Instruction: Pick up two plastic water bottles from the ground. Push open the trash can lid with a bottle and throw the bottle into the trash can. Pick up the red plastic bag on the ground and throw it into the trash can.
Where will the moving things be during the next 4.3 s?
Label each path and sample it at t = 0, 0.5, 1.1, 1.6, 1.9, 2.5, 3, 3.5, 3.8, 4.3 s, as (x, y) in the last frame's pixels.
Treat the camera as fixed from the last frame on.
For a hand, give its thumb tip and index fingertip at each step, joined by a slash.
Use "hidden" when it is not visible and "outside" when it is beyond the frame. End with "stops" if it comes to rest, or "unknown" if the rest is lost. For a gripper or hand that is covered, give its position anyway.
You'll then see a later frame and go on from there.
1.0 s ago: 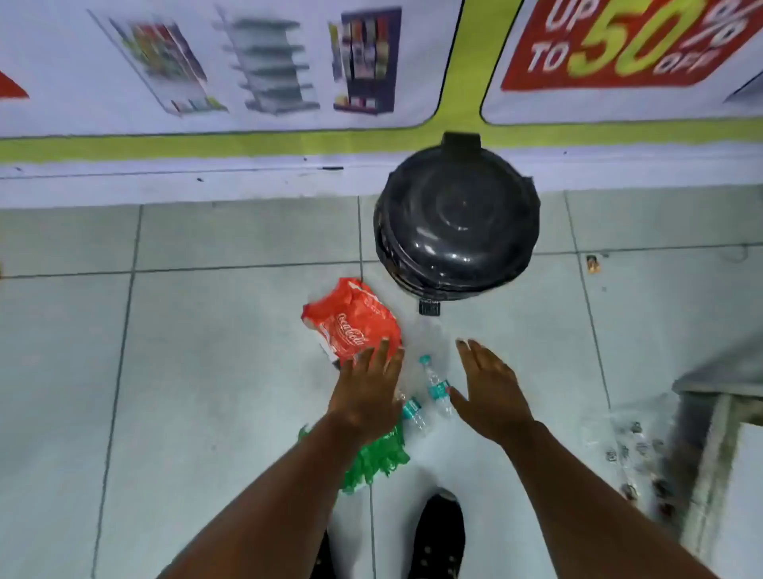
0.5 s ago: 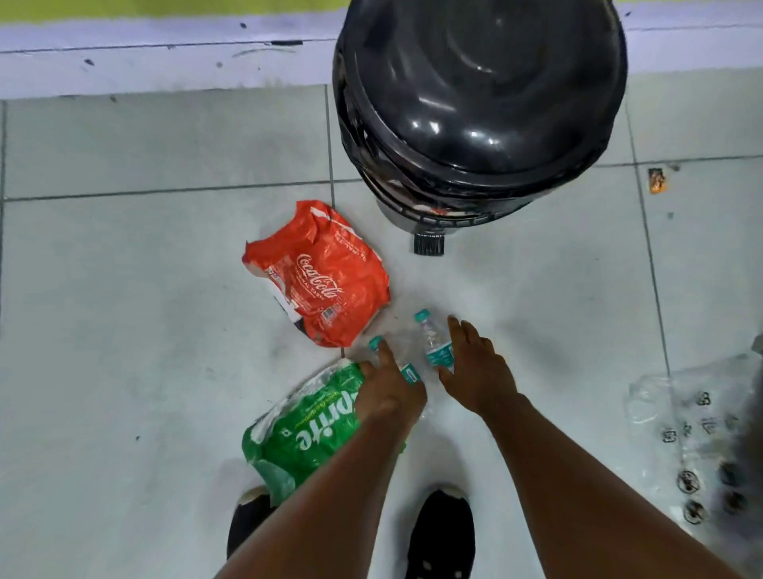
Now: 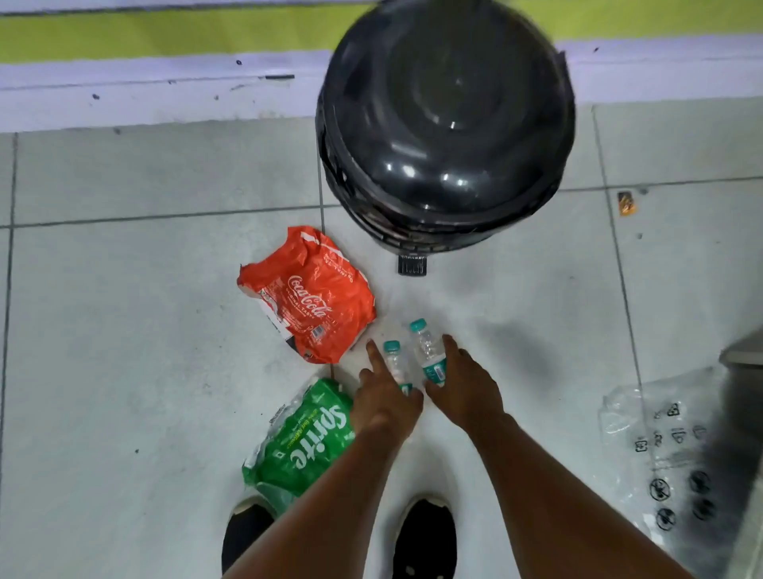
small clear water bottle with teal cap: (399, 372) (292, 299) outside outside outside (220, 52) (381, 79) (475, 112) (413, 157) (413, 157)
small clear water bottle with teal cap: (430, 356) (499, 298) (660, 125) (595, 114) (587, 141) (499, 124) (431, 169) stops
red Coca-Cola plastic bag: (308, 295) (308, 295) (308, 295) (308, 295) (308, 295) (308, 295) (308, 295) (308, 295) (308, 295) (278, 284)
left hand: (418, 387)/(367, 339) (258, 354)/(189, 228) unknown
right hand: (421, 382)/(447, 338) (507, 366)/(592, 225) unknown

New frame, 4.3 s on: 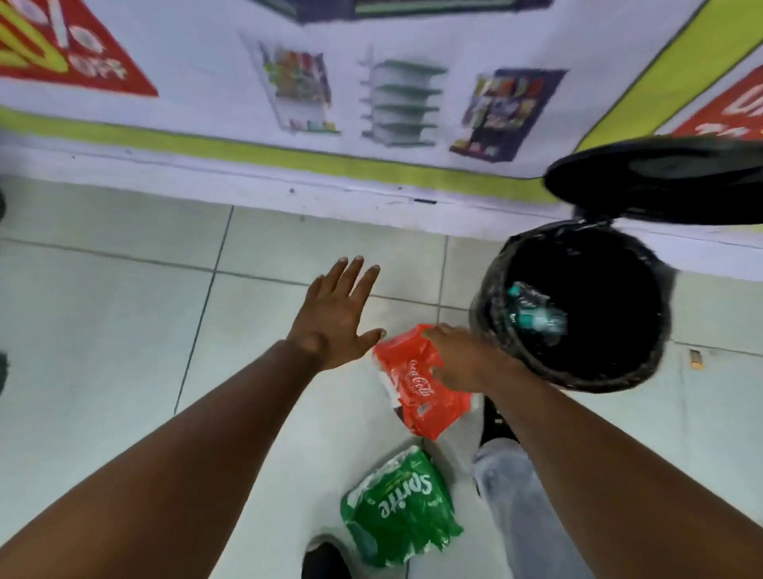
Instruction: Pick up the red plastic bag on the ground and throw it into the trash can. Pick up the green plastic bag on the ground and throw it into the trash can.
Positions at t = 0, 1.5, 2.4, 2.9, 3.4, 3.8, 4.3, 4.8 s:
red Coca-Cola plastic bag: (421, 381) (639, 254) (547, 305) stops
green Sprite plastic bag: (402, 506) (402, 506) (402, 506) (387, 508) (380, 410) (525, 235) (713, 261) outside
left hand: (384, 329)/(371, 264) (537, 220)/(512, 106) (376, 361)/(360, 290) (338, 416)/(324, 365) (356, 361)/(332, 294) (427, 222)/(391, 100) (568, 245)/(546, 119) (706, 83)/outside
right hand: (437, 368)/(423, 330) outside (442, 421)/(440, 378) (417, 478)/(429, 464) (419, 392)/(415, 382) (603, 240)/(601, 222) (730, 262)/(746, 237) outside

